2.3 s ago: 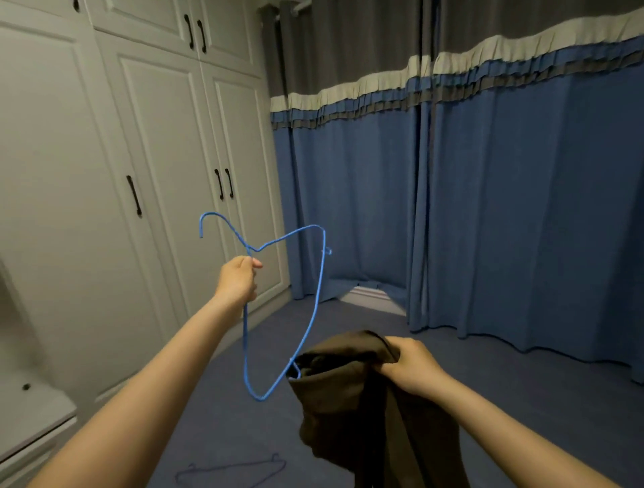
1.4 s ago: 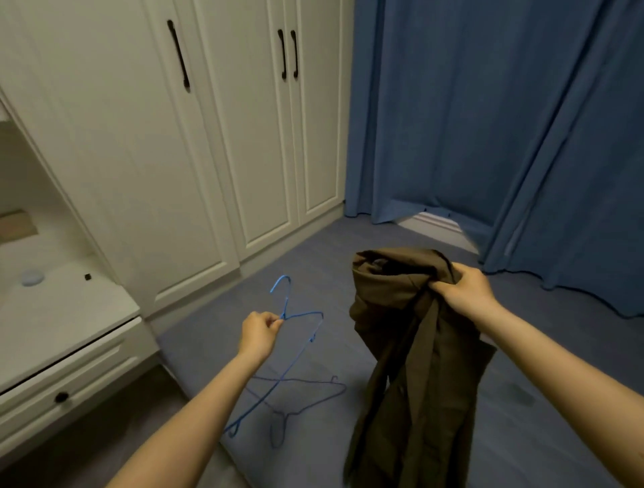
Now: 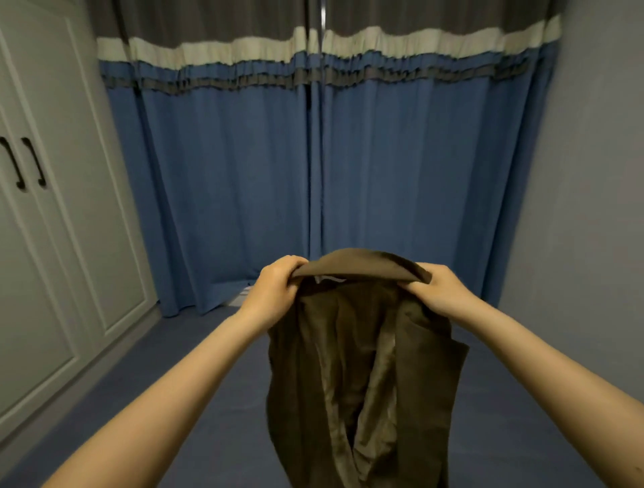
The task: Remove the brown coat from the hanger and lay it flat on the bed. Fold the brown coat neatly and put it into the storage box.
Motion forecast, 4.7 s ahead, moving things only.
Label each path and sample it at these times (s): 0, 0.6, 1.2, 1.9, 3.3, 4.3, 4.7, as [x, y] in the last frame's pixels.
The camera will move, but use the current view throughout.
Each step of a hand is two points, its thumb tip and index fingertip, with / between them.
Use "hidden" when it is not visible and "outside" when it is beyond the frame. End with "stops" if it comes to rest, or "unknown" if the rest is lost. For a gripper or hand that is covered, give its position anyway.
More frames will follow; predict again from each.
brown coat: [362, 387] [425, 421] [455, 475] outside outside outside outside
left hand: [297, 273]/[312, 266] [345, 338]/[351, 328] [382, 339]/[370, 354] outside [406, 425]/[401, 431] outside outside
right hand: [398, 280]/[391, 279] [484, 276]/[471, 263] [578, 312]/[556, 302] outside [472, 419]/[476, 419] outside outside

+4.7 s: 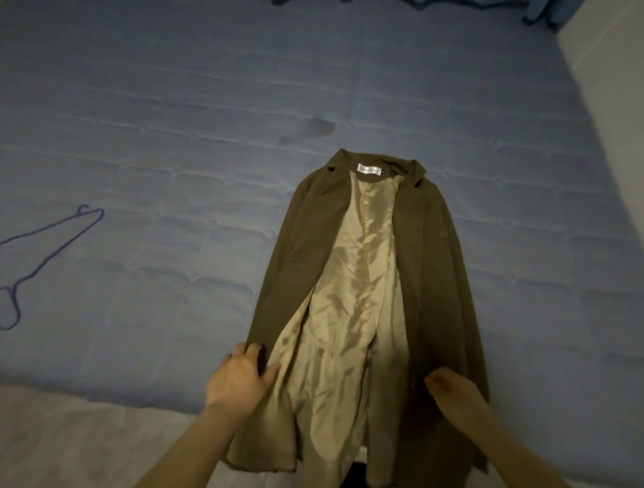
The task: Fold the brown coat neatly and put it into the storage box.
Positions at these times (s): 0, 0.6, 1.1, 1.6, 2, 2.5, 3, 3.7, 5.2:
brown coat: [362, 312] [356, 315] [351, 337] [365, 333] [371, 321] [371, 321] [370, 297] [367, 297] [359, 300]
left hand: [279, 356]/[261, 346] [261, 393]/[252, 393] [232, 402]/[229, 409] [334, 477]/[327, 449] [360, 456]/[366, 419] [363, 350]/[367, 335] [293, 232]/[291, 222] [279, 210]/[281, 223] [326, 232]/[319, 241]
right hand: [426, 378]/[422, 385] [399, 404]/[413, 412] [397, 441]/[410, 461] [399, 421]/[409, 440] [391, 426]/[388, 398] [455, 357]/[445, 345] [455, 240]/[452, 239] [463, 231]/[467, 237] [408, 232]/[414, 234]

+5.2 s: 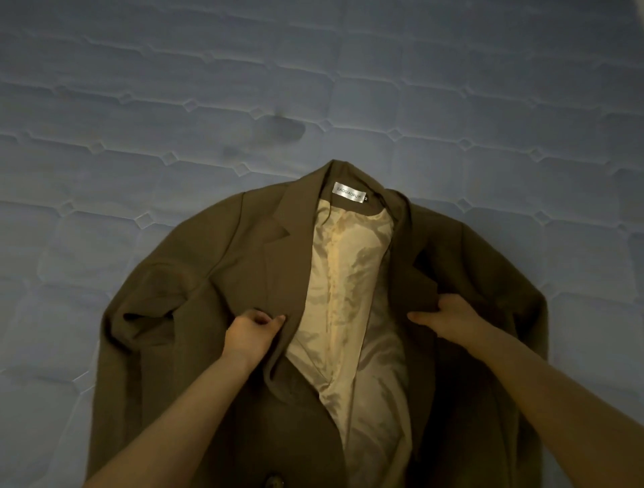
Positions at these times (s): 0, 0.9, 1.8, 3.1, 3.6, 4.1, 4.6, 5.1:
brown coat: [332, 402] [327, 396] [333, 390] [334, 377] [326, 417] [332, 390] [330, 409] [330, 409]
left hand: [283, 312]/[274, 322] [344, 331]/[333, 335] outside/[335, 441] outside outside outside outside [311, 409]/[317, 362]
right hand: [404, 315]/[413, 308] [376, 297]/[373, 312] [364, 476]/[373, 434] outside outside outside outside [350, 319]/[360, 316]

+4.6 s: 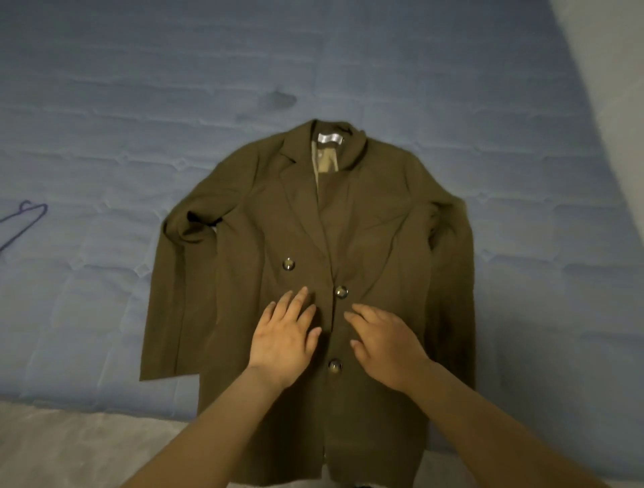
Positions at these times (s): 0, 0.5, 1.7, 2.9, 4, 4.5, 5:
brown coat: [322, 292] [322, 292] [321, 291] [313, 278] [341, 262] [337, 268] [342, 260]
left hand: [323, 325]/[317, 304] [304, 270]/[309, 245] [346, 283]/[342, 258] [428, 255]/[406, 226] [384, 177]/[377, 184] [365, 189]/[353, 200] [490, 228]/[475, 205]
right hand: [348, 333]/[340, 301] [328, 201]/[337, 206] [377, 168]/[375, 165] [469, 262]/[462, 261] [601, 234]/[603, 237] [634, 249]/[637, 233] [550, 263]/[572, 287]

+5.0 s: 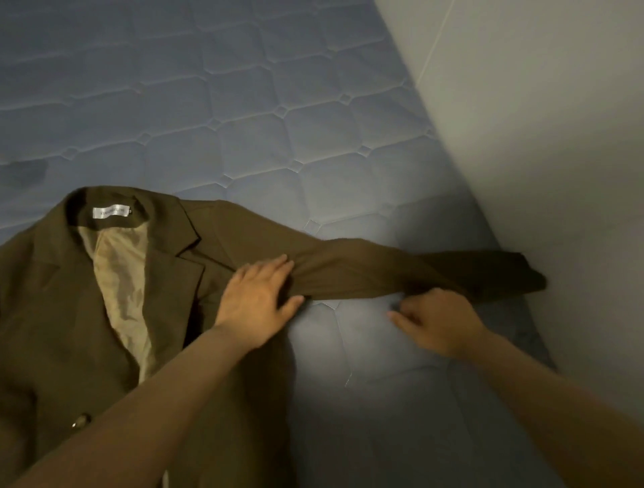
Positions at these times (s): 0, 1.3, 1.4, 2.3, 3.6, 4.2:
brown coat: [146, 392] [92, 429] [77, 437] [28, 441] [45, 424] [6, 474]
left hand: [306, 291]/[294, 254] [198, 321]/[185, 287] [174, 327]/[164, 292] outside outside outside
right hand: [386, 309]/[417, 328] [416, 217]/[442, 226] [390, 200]/[438, 215] [47, 339]/[61, 298] [31, 374]/[31, 329] outside

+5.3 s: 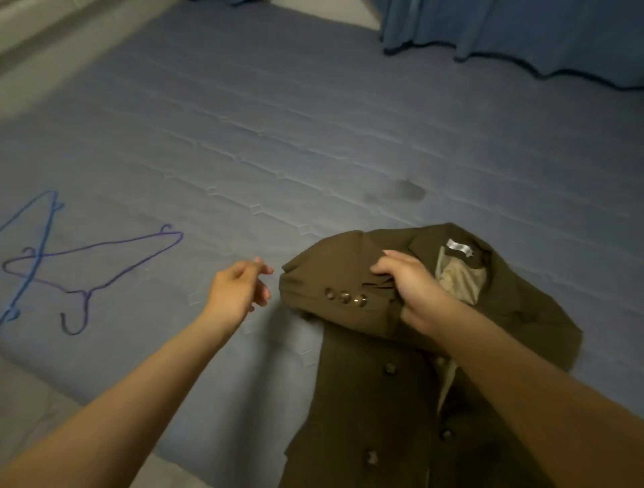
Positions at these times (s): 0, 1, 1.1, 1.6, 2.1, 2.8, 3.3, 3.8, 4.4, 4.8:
brown coat: [428, 367] [449, 380] [446, 381] [447, 378] [446, 376] [446, 356] [444, 349] [451, 341] [444, 351] [442, 355]
left hand: [257, 256]/[274, 272] [396, 321]/[406, 291] [393, 314]/[402, 282] [401, 330]/[409, 298] [424, 302]/[407, 285] [437, 285]/[431, 258] [438, 278]/[429, 255] [436, 251]/[441, 235] [428, 229]/[435, 210] [430, 237]/[431, 223]
right hand: [366, 269]/[360, 258] [499, 370]/[501, 323] [504, 366]/[492, 325] [502, 362]/[502, 328] [513, 300]/[521, 292] [494, 256]/[489, 270] [490, 236]/[485, 243] [491, 258]/[492, 242] [496, 252]/[507, 237] [492, 260]/[497, 256]

